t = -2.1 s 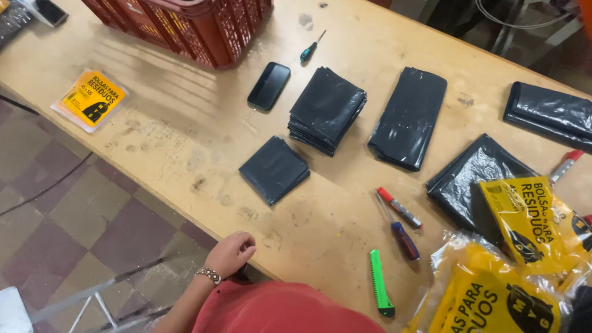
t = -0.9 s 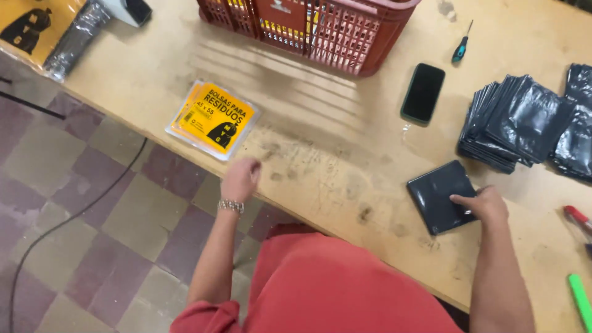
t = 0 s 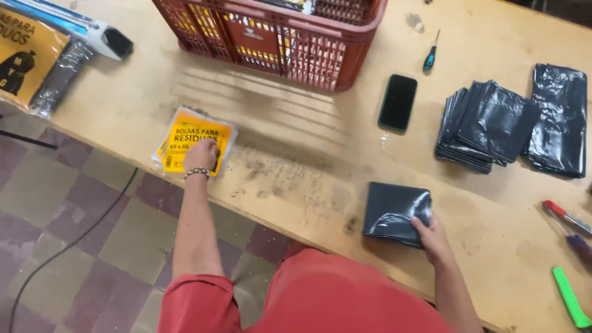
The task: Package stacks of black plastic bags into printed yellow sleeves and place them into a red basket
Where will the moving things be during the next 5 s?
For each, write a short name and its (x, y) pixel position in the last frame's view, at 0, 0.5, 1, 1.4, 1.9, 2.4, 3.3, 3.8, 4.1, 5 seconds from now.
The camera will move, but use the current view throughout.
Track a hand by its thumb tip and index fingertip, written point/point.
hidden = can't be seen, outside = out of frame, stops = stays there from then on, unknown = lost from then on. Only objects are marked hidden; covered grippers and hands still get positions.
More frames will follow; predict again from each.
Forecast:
folded black plastic bags: (398, 215) (355, 219) (339, 209) (301, 218) (297, 214) (296, 214) (287, 216) (317, 200) (346, 209) (341, 203)
yellow printed sleeve: (196, 145) (294, 160) (295, 162) (300, 162) (290, 159) (281, 159) (276, 156) (287, 134) (294, 138) (285, 147)
left hand: (214, 145)/(215, 145) (306, 185)/(302, 184) (314, 182)/(312, 182) (319, 184)/(322, 176) (311, 179)/(309, 177) (303, 179)/(303, 177) (308, 176)/(306, 174) (286, 173)/(284, 155) (273, 159)/(281, 150) (310, 170)/(301, 156)
right hand: (409, 214)/(416, 207) (374, 219)/(380, 204) (354, 210)/(359, 199) (312, 209)/(319, 197) (309, 211)/(315, 198) (311, 210)/(313, 190) (302, 206)/(301, 196) (337, 200)/(336, 185) (363, 211)/(367, 199) (357, 196)/(367, 188)

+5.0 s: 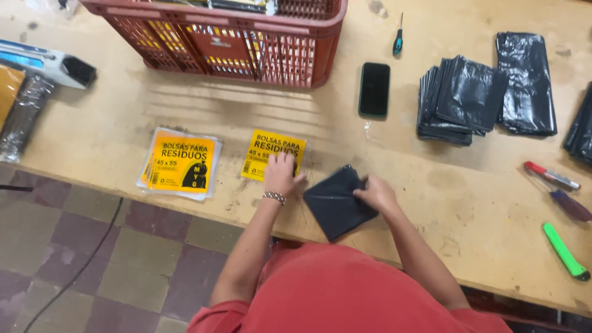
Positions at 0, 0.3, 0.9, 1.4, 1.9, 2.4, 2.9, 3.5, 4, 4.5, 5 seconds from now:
folded black plastic bags: (339, 203) (331, 209) (330, 196) (302, 210) (305, 195) (306, 188) (297, 198) (298, 217) (304, 218) (281, 154) hidden
yellow printed sleeve: (275, 156) (275, 159) (279, 161) (276, 159) (286, 148) (283, 145) (272, 159) (284, 175) (300, 205) (276, 139) (279, 166)
left hand: (303, 176)/(292, 163) (300, 172)/(294, 172) (302, 178)/(298, 176) (305, 173)/(306, 171) (283, 183)/(283, 183) (282, 175)/(283, 177) (268, 198)/(258, 198) (267, 218)/(263, 216) (274, 234)/(274, 234) (255, 185)/(249, 189) (281, 213)/(274, 215)
right hand: (354, 193)/(362, 183) (345, 206)/(358, 194) (341, 196)/(345, 180) (314, 198)/(309, 175) (302, 184)/(309, 164) (311, 182)/(313, 159) (314, 170)/(314, 165) (319, 195)/(321, 193) (333, 208)/(336, 210) (321, 154)/(320, 155) (474, 111)/(489, 112)

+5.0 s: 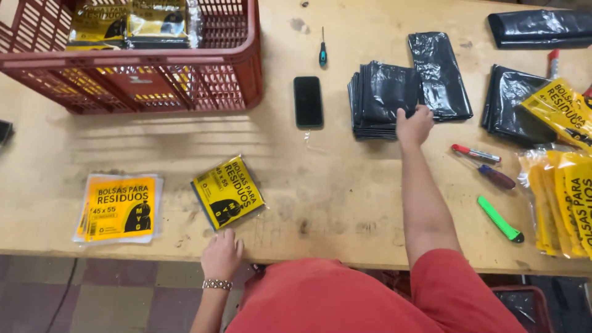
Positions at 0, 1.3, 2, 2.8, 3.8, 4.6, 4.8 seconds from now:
folded black plastic bags: (391, 93) (335, 211) (305, 222) (304, 223) (268, 207) (136, 197) (217, 201)
yellow printed sleeve: (120, 207) (120, 207) (118, 205) (115, 212) (85, 181) outside (112, 180)
left hand: (238, 239)/(231, 242) (327, 195)/(327, 186) (160, 205)/(151, 208) (147, 205)/(142, 206) (61, 199)/(67, 195) outside (161, 182)/(166, 174)
right hand: (398, 109)/(411, 109) (344, 228)/(354, 228) (320, 210)/(321, 202) (320, 211)/(323, 203) (281, 188)/(279, 174) (154, 177)/(155, 167) (235, 184)/(234, 169)

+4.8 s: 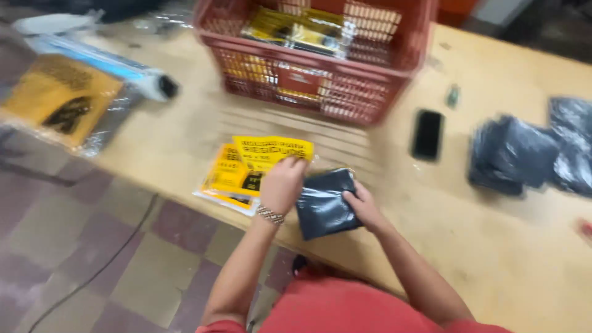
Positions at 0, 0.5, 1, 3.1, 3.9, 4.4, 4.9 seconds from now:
folded black plastic bags: (327, 203) (424, 258) (404, 250) hidden (402, 204) (406, 194) (415, 186)
yellow printed sleeve: (271, 159) (390, 198) (400, 198) (419, 187) (389, 173) (386, 185) (380, 184)
left hand: (298, 171)/(304, 166) (388, 221)/(387, 214) (403, 228)/(397, 213) (386, 208)/(385, 207) (380, 205)/(381, 204) (393, 213)/(392, 202) (421, 209)/(408, 196)
right hand: (344, 192)/(344, 178) (449, 256)/(449, 247) (423, 247)/(429, 234) unknown

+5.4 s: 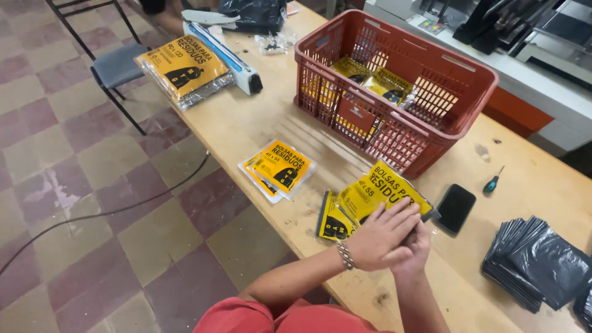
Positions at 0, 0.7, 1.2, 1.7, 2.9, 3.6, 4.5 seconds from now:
folded black plastic bags: (416, 213) (361, 232) hidden hidden hidden hidden hidden
yellow printed sleeve: (384, 196) (356, 228) (338, 226) (352, 185) (316, 199) (334, 211) (334, 211)
folded black plastic bags: hidden hidden (541, 263) (541, 263) (541, 263) (544, 262) (431, 296)
yellow printed sleeve: (280, 166) (280, 166) (280, 166) (280, 166) (276, 162) (279, 166) (342, 169)
left hand: (411, 249)/(420, 215) (345, 231)/(347, 222) (321, 242)/(324, 242) (324, 205)/(320, 207) (303, 185)/(297, 177) (289, 180)/(283, 180) (334, 194)/(336, 194)
right hand: (415, 226)/(401, 208) (397, 246)/(400, 246) (359, 270)/(364, 244) (374, 219)/(365, 227) (338, 240)/(351, 244) (493, 259)/(520, 260) (401, 301)/(403, 296)

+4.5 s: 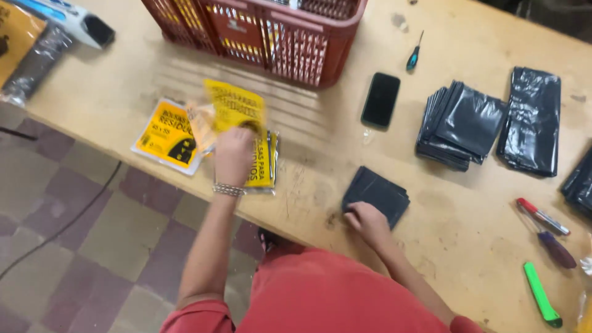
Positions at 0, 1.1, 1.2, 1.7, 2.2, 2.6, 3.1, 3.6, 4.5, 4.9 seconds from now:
folded black plastic bags: (376, 198) (363, 215) (362, 215) (326, 223) (322, 228) (323, 220) (321, 205) (323, 229) (288, 228) (236, 169)
yellow printed sleeve: (236, 109) (320, 168) (321, 167) (316, 169) (308, 170) (317, 168) (325, 161) (321, 186) (302, 192) (233, 166)
yellow printed sleeve: (202, 125) (281, 135) stops
left hand: (247, 139)/(249, 137) (325, 191)/(323, 194) (325, 190)/(322, 191) (328, 192)/(329, 188) (335, 184)/(334, 187) (331, 196)/(332, 193) (295, 189)/(290, 184) (287, 217)/(287, 219) (298, 248)/(293, 207) (223, 175)/(224, 172)
right hand: (352, 211)/(353, 205) (380, 220)/(382, 206) (378, 220)/(379, 208) (339, 223)/(339, 199) (335, 219)/(335, 203) (335, 208)/(337, 199) (345, 190)/(348, 190) (346, 212)/(348, 210) (308, 211)/(305, 211) (265, 168)/(261, 149)

